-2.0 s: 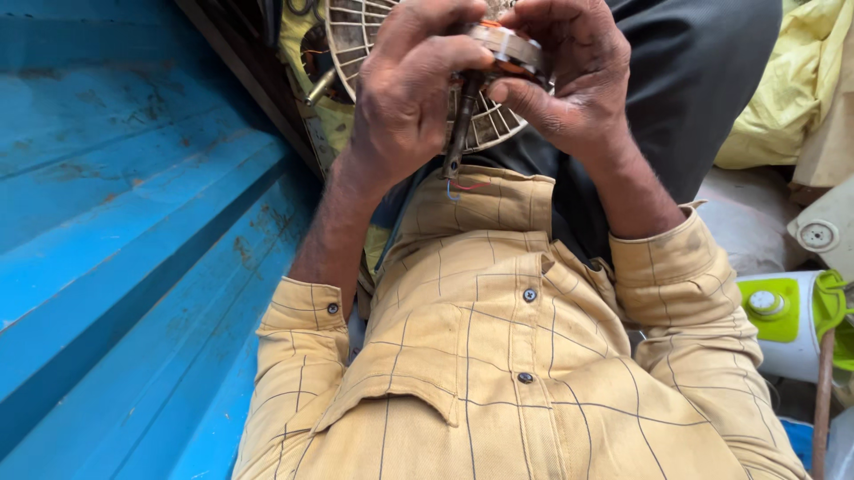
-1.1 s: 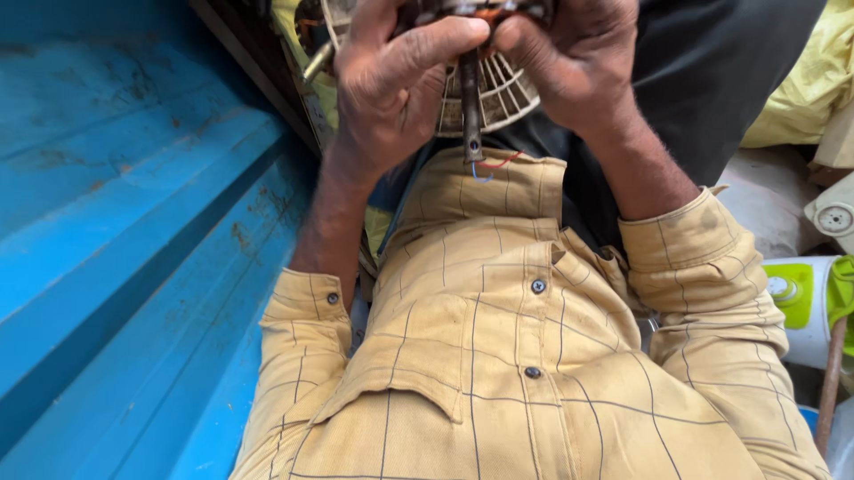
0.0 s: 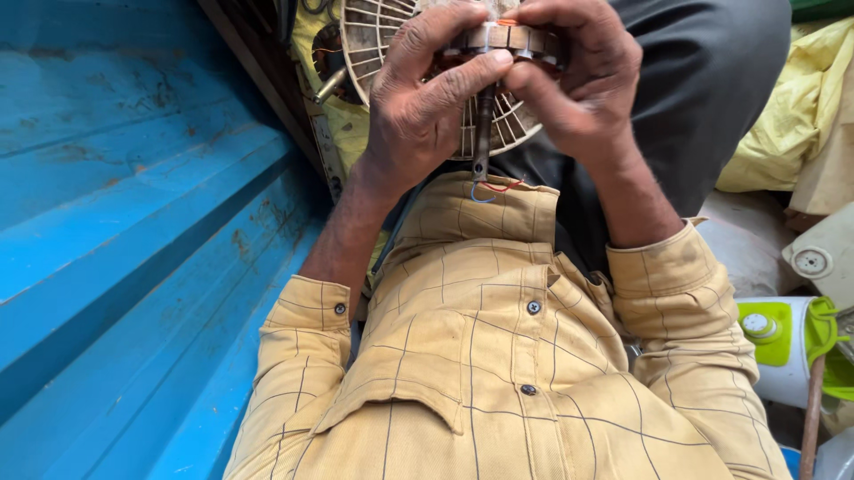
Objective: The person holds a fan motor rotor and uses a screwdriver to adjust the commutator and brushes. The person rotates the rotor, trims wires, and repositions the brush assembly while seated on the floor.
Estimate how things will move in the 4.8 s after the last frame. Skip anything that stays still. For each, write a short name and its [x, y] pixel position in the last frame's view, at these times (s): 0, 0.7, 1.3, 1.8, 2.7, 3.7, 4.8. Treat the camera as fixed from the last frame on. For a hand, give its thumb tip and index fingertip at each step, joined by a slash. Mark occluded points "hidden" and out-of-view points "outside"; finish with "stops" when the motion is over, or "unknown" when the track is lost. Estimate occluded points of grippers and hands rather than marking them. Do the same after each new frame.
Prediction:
fan motor rotor with copper windings and shaft: [499, 44] [471, 66] [488, 56] [497, 56] [503, 48] [491, 40] [515, 45]
left hand: [475, 70]/[505, 58] [452, 84]/[441, 37] [480, 71]/[483, 17] [499, 90]/[514, 73] [474, 67]/[473, 44] [465, 70]/[485, 50] [486, 66]/[516, 53]
right hand: [505, 69]/[530, 9] [475, 93]/[501, 45] [482, 84]/[500, 30] [504, 81]/[535, 38] [507, 76]/[529, 21] [497, 77]/[513, 19] [507, 67]/[539, 15]

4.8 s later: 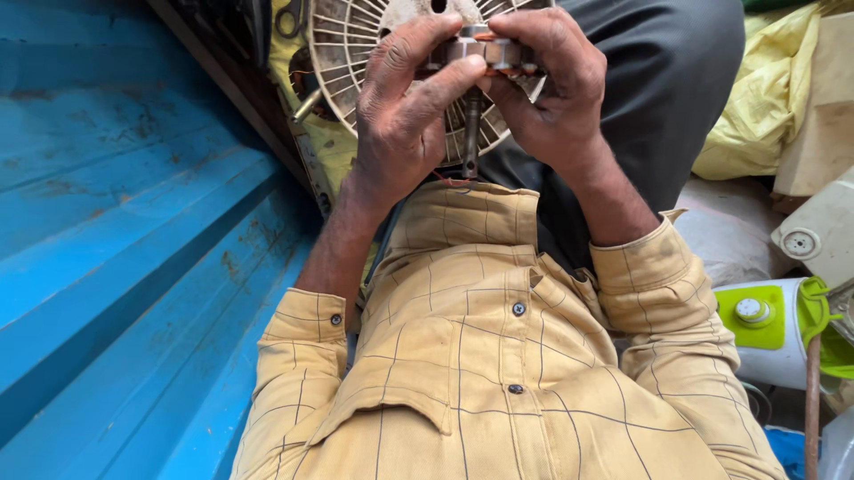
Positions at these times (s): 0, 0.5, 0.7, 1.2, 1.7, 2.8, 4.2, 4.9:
fan motor rotor with copper windings and shaft: [478, 55] [477, 36] [459, 37] [446, 40] [454, 36] [477, 57] [452, 52] [497, 45]
left hand: [453, 76]/[478, 62] [449, 69]/[462, 50] [429, 60]/[441, 33] [422, 66]/[446, 51] [429, 64]/[437, 46] [457, 87]/[472, 72] [418, 75]/[440, 59] [458, 81]/[476, 52]
right hand: [473, 76]/[497, 25] [468, 73]/[488, 14] [488, 80]/[498, 13] [486, 67]/[481, 24] [483, 65]/[479, 13] [490, 70]/[498, 19] [453, 85]/[463, 32] [489, 72]/[511, 18]

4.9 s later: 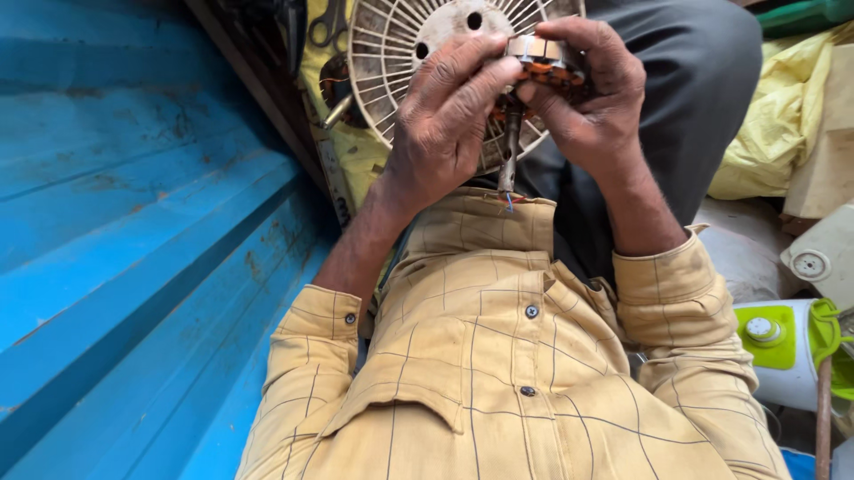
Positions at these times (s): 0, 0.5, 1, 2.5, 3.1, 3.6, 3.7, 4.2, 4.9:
fan motor rotor with copper windings and shaft: [530, 61] [522, 82] [499, 86] [488, 98] [486, 96] [519, 56] [527, 52] [518, 68] [505, 76]
left hand: [489, 94]/[512, 68] [491, 102]/[517, 90] [460, 105]/[468, 92] [488, 118]/[487, 70] [370, 86]/[359, 77] [431, 106]/[427, 81] [475, 105]/[474, 73] [308, 6]/outside [422, 122]/[405, 106]
right hand: [518, 87]/[543, 36] [519, 111]/[536, 69] [500, 113]/[515, 56] [480, 124]/[500, 73] [500, 108]/[519, 73] [543, 74]/[569, 20] [550, 61]/[578, 12] [540, 89]/[562, 41] [511, 113]/[531, 62]

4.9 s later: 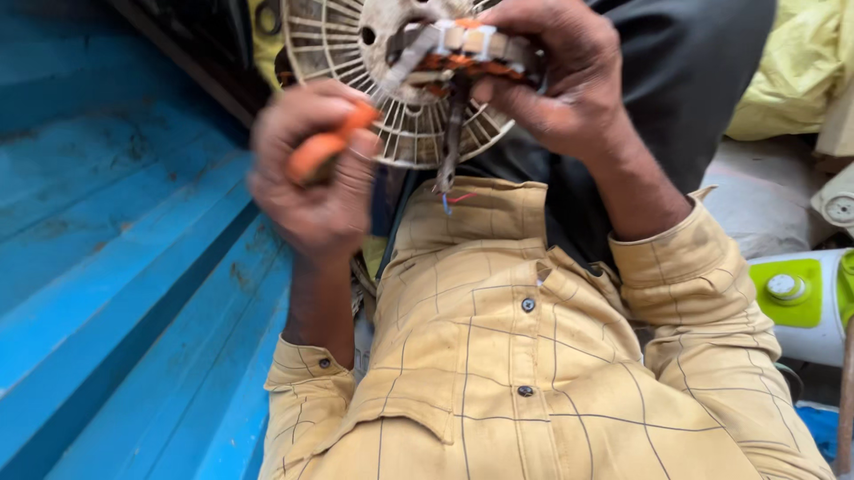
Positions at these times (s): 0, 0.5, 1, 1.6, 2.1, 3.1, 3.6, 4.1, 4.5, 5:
fan motor rotor with copper windings and shaft: [466, 52] [467, 48] [464, 62] [464, 53] [471, 46] [472, 39] [471, 45] [467, 52] [452, 66] [454, 50]
orange-handled scissors: [366, 112] [454, 121] [458, 110] [466, 81] [468, 93] [334, 49] hidden hidden hidden hidden
left hand: [369, 127]/[345, 113] [455, 161]/[457, 150] [467, 159]/[467, 156] [474, 136]/[482, 121] [486, 119]/[494, 121] [314, 83]/[298, 61] unknown
right hand: [479, 93]/[493, 33] [483, 85]/[496, 23] [480, 76]/[494, 59] [489, 55]/[504, 53] [501, 54]/[519, 48] [483, 56]/outside [480, 61]/[501, 14] [459, 82]/[467, 32] [455, 77]/[478, 35] [452, 67]/[473, 20]

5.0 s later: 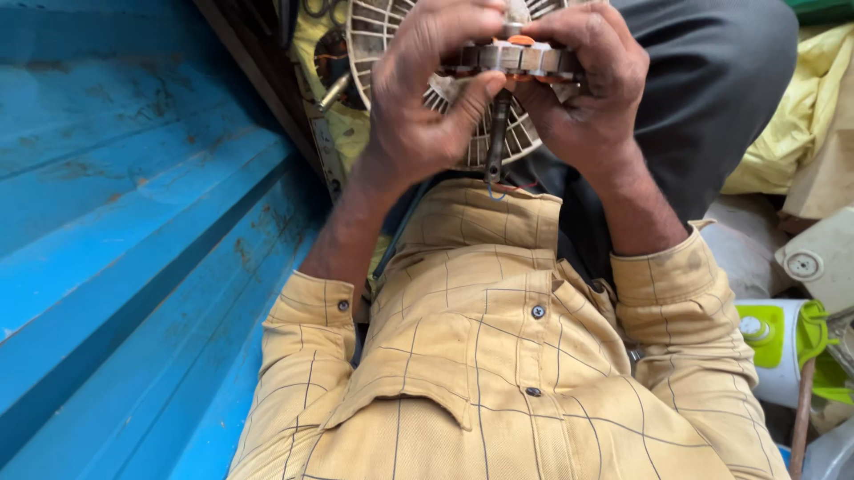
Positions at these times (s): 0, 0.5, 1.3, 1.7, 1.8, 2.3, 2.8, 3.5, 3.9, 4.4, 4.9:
fan motor rotor with copper windings and shaft: [511, 60] [528, 42] [496, 42] [496, 36] [493, 35] [486, 33] [475, 104] [457, 108] [459, 110] [463, 98] [473, 95]
left hand: [501, 84]/[489, 35] [496, 60]/[511, 44] [473, 65]/[467, 52] [485, 57]/[511, 51] [481, 65]/[495, 48] [452, 81]/[463, 19] [448, 41]/[499, 27] [428, 75]/[528, 55] [425, 69]/[517, 65] [423, 71]/[490, 62] [439, 63]/[508, 66]
right hand: [502, 77]/[533, 35] [514, 62]/[552, 30] [496, 71]/[521, 29] [494, 69]/[519, 24] [494, 70]/[521, 29] [502, 75]/[520, 21] [614, 69]/[576, 24] [600, 84]/[583, 52] [590, 83]/[570, 51] [484, 182]/[519, 46] [481, 170]/[531, 39]

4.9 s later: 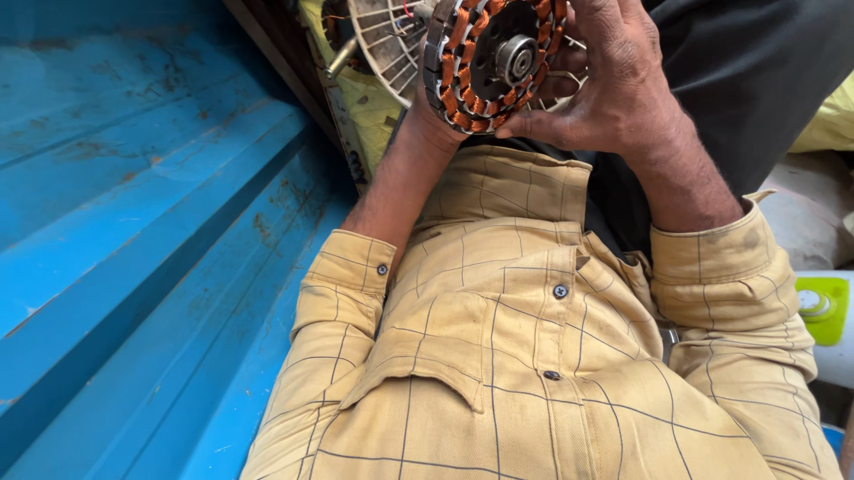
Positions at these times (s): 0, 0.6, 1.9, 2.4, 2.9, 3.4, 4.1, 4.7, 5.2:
fan motor rotor with copper windings and shaft: [491, 51] [476, 46] [463, 58] [461, 45] [460, 47] [472, 52] [483, 54] [483, 51] [466, 53]
left hand: [454, 16]/[531, 15] outside/[508, 4] [482, 43]/[488, 39] [484, 26]/[500, 16] [479, 36]/[497, 25] [450, 8]/outside [468, 3]/[521, 2] [493, 24]/outside [491, 57]/[503, 42]
right hand: [501, 135]/outside [508, 85]/[537, 6] [482, 54]/[514, 41] [504, 66]/[533, 35] [514, 88]/[534, 27] outside [503, 51]/[523, 13] [522, 42]/outside [488, 95]/[517, 21]

